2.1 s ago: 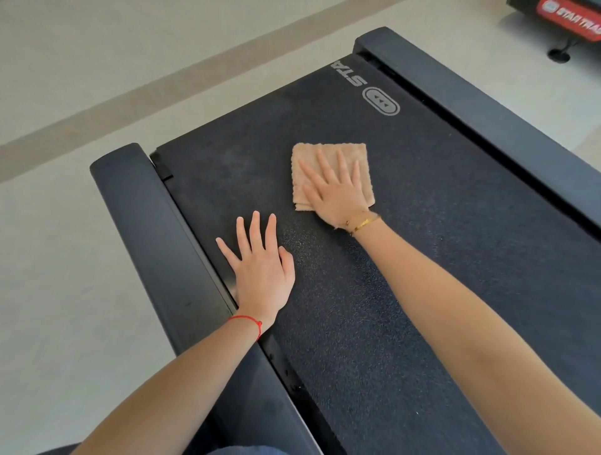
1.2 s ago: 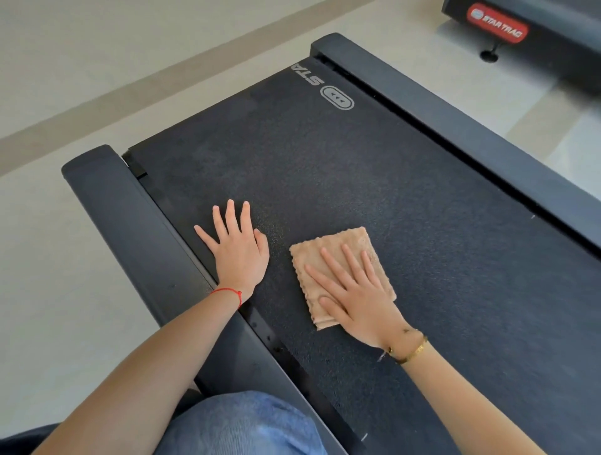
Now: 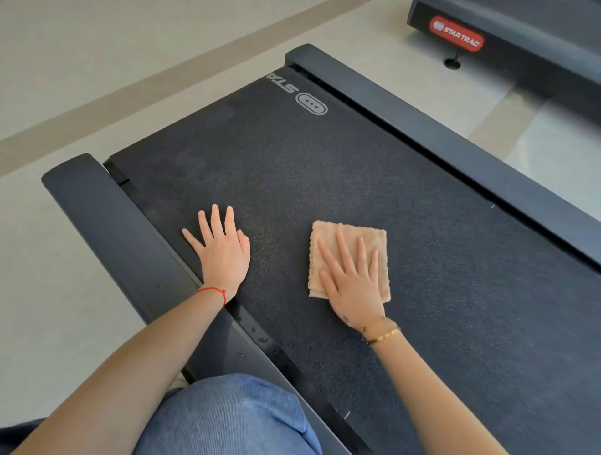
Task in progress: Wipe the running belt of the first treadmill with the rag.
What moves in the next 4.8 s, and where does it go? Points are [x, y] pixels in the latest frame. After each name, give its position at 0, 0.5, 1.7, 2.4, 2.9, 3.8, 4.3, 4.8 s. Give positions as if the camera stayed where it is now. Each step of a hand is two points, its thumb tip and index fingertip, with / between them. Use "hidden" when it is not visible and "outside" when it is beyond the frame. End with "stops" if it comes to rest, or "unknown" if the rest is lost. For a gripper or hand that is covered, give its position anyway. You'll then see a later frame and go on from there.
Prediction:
folded beige rag: [349, 262] [389, 232] [318, 185] [325, 155] [334, 194] [281, 162] [313, 226] [358, 238]
left hand: [237, 234]/[228, 211] [240, 237]/[231, 213] [238, 235]/[230, 212] [238, 232]/[231, 212] [239, 235]/[231, 213] [238, 231]/[231, 211] [239, 234]/[231, 212] [245, 240]/[240, 216]
right hand: [325, 271]/[324, 241] [364, 230]/[371, 208] [299, 195]/[296, 173] [302, 156]/[306, 140] [316, 202]/[314, 181] [263, 171]/[258, 151] [293, 238]/[289, 211] [332, 242]/[337, 216]

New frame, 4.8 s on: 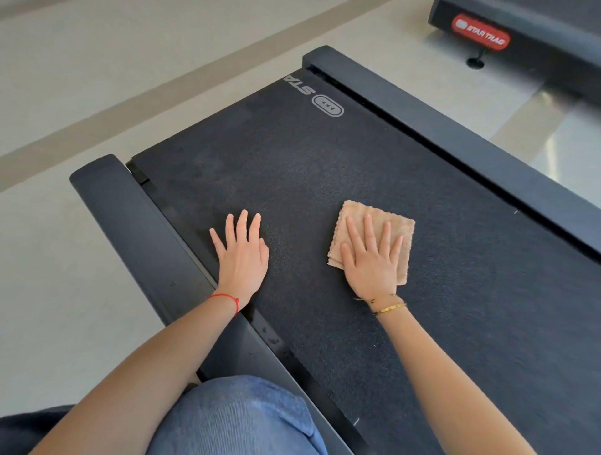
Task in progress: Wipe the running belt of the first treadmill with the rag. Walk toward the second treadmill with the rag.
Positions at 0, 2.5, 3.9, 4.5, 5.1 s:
folded beige rag: [372, 242] [76, 221] outside hidden hidden
left hand: [259, 241]/[254, 217] outside unknown
right hand: [346, 245]/[351, 218] [60, 184]/[58, 170] outside unknown

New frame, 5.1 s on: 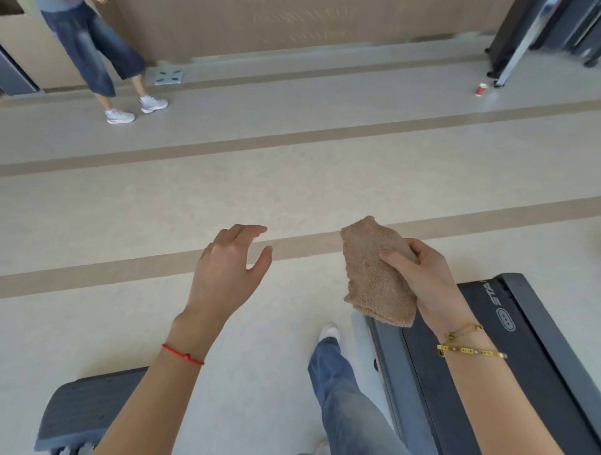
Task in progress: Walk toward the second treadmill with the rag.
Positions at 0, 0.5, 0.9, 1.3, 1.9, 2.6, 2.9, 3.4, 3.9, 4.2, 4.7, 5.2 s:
folded beige rag: [379, 272] [398, 165] [420, 134] [452, 108] [538, 116] outside outside outside outside outside outside outside
left hand: [265, 249]/[263, 230] [321, 129]/[322, 119] [356, 98]/[359, 92] [411, 69]/[416, 66] [512, 75]/[519, 74] outside outside outside outside outside outside outside
right hand: [379, 250]/[383, 244] [400, 148]/[405, 147] [426, 119]/[430, 121] [463, 96]/[468, 101] [555, 106]/[560, 113] outside outside outside outside outside outside outside

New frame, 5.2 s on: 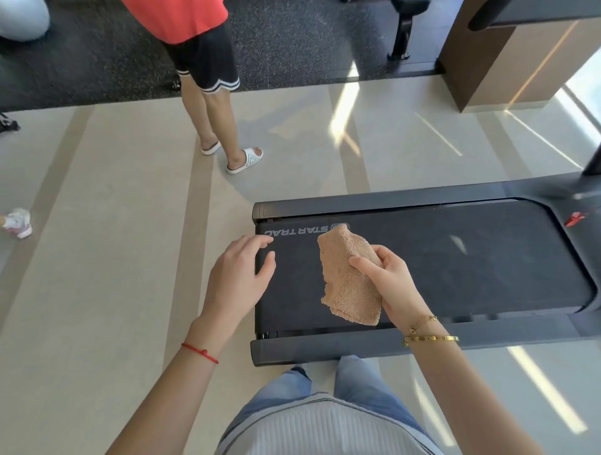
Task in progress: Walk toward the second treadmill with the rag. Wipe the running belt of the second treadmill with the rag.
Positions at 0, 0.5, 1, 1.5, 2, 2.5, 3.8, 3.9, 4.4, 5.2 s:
folded beige rag: [350, 275] [380, 243] [347, 264] [317, 282] [327, 278] [314, 272] [289, 254] [283, 264] [278, 237] [294, 251]
left hand: [268, 252]/[269, 240] [311, 243]/[306, 232] [300, 264]/[297, 257] [296, 287]/[293, 281] [301, 287]/[297, 281] [288, 288]/[282, 279] [282, 288]/[275, 280] stops
right hand: [349, 256]/[353, 251] [377, 228]/[379, 224] [343, 255]/[346, 251] [314, 277]/[317, 272] [332, 275]/[331, 264] [307, 277]/[305, 265] [282, 258]/[278, 248] [277, 270]/[271, 261] [272, 241]/[270, 232] [288, 256]/[284, 246]

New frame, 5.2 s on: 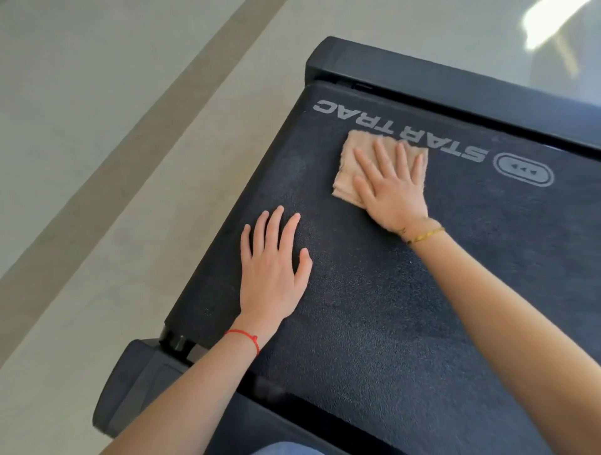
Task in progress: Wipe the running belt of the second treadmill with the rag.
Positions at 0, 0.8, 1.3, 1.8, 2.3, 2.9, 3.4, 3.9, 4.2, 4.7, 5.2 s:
folded beige rag: [380, 172] [388, 312] [378, 313] [406, 295] [410, 326] [419, 322] [398, 337] [448, 237] [449, 224] [384, 139] [453, 166]
left hand: [300, 248]/[291, 218] [300, 252]/[292, 219] [275, 297]/[275, 260] [273, 303]/[273, 265] [275, 302]/[274, 266] [274, 302]/[273, 266] [297, 288]/[294, 251] [342, 251]/[338, 215] [346, 245]/[343, 208] stops
right hand: [359, 175]/[360, 149] [366, 322]/[363, 281] [350, 323]/[351, 281] [375, 299]/[383, 262] [385, 331]/[389, 289] [394, 329]/[397, 287] [371, 346]/[372, 303] [420, 234]/[429, 203] [426, 223]/[432, 194] [363, 139]/[365, 116] [430, 164]/[437, 141]

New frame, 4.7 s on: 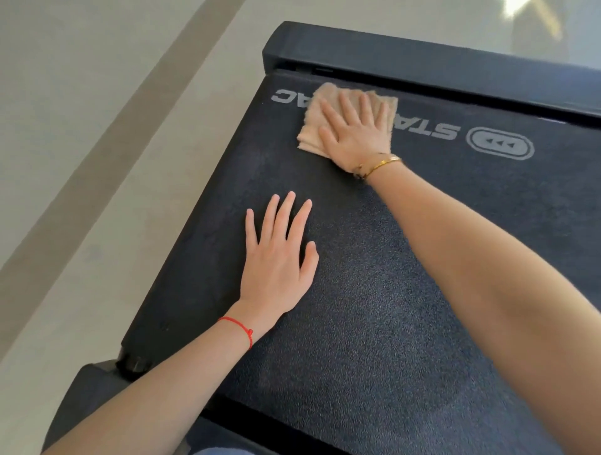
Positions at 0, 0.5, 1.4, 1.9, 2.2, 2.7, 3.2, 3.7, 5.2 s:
folded beige rag: [347, 124] [422, 146] [295, 247] [245, 271] [197, 245] [250, 160] [247, 304] [345, 288] [471, 362]
left hand: [308, 240]/[303, 202] [307, 239]/[302, 203] [182, 329]/[178, 290] [165, 338]/[162, 297] [167, 338]/[163, 301] [168, 335]/[164, 297] [165, 339]/[162, 301] [184, 337]/[180, 298] [362, 313]/[357, 270]
right hand: [323, 126]/[326, 101] [396, 146]/[404, 121] [264, 259]/[265, 220] [220, 284]/[214, 243] [167, 267]/[168, 233] [221, 166]/[226, 139] [217, 327]/[216, 279] [315, 297]/[325, 256] [439, 365]/[440, 317]

